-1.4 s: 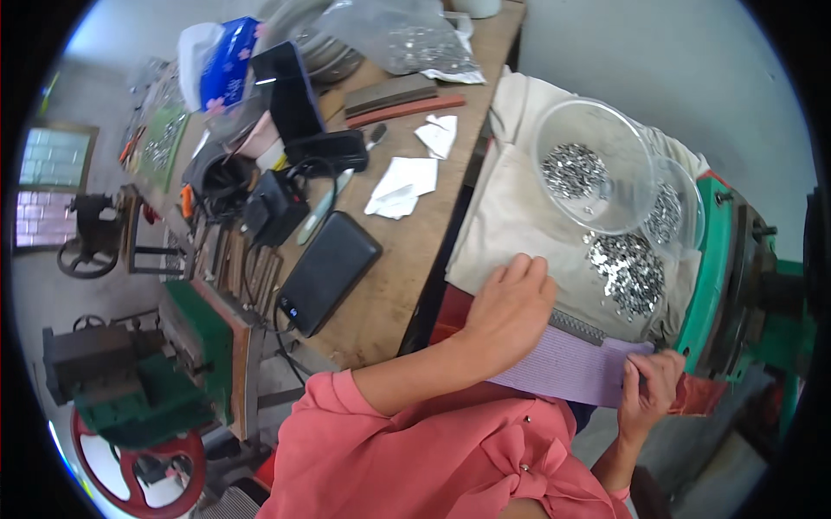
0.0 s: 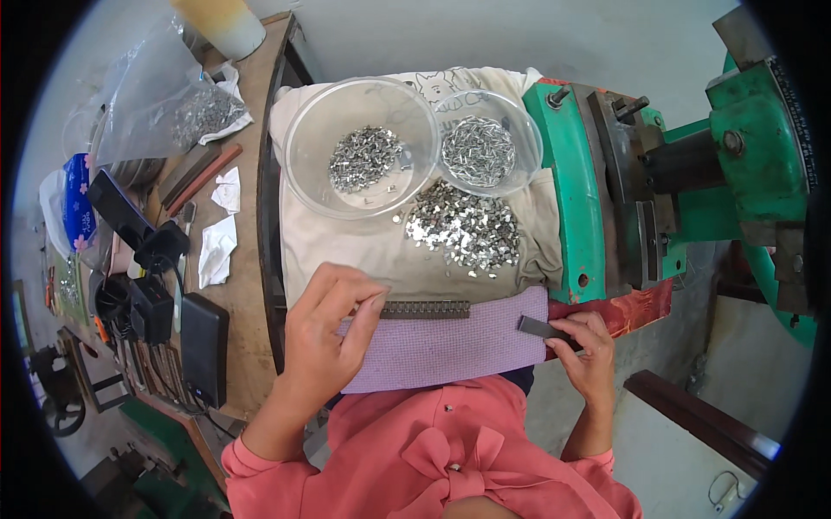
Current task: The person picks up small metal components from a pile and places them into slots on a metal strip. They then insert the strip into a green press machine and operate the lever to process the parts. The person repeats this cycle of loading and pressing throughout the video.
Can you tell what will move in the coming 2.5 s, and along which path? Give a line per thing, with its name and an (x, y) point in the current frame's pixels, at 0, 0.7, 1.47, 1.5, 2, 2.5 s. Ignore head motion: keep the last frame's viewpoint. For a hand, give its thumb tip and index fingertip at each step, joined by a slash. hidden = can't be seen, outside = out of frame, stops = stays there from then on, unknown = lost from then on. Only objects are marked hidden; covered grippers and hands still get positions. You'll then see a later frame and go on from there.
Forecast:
slotted metal strip: (423, 309) (408, 314) (421, 308) (422, 309) (427, 326) (609, 302)
flat dark metal cover bar: (551, 333) (411, 308) (423, 316) (423, 314) (429, 321) (608, 300)
left hand: (375, 298)/(380, 289) (375, 304)/(364, 305) (386, 326)/(375, 311) (387, 328)/(377, 311) (384, 337)/(386, 318) (566, 284)/(586, 270)
right hand: (548, 343)/(554, 321) (442, 323)/(437, 300) (462, 327)/(471, 299) (462, 329)/(471, 303) (462, 335)/(470, 316) (604, 321)/(627, 311)

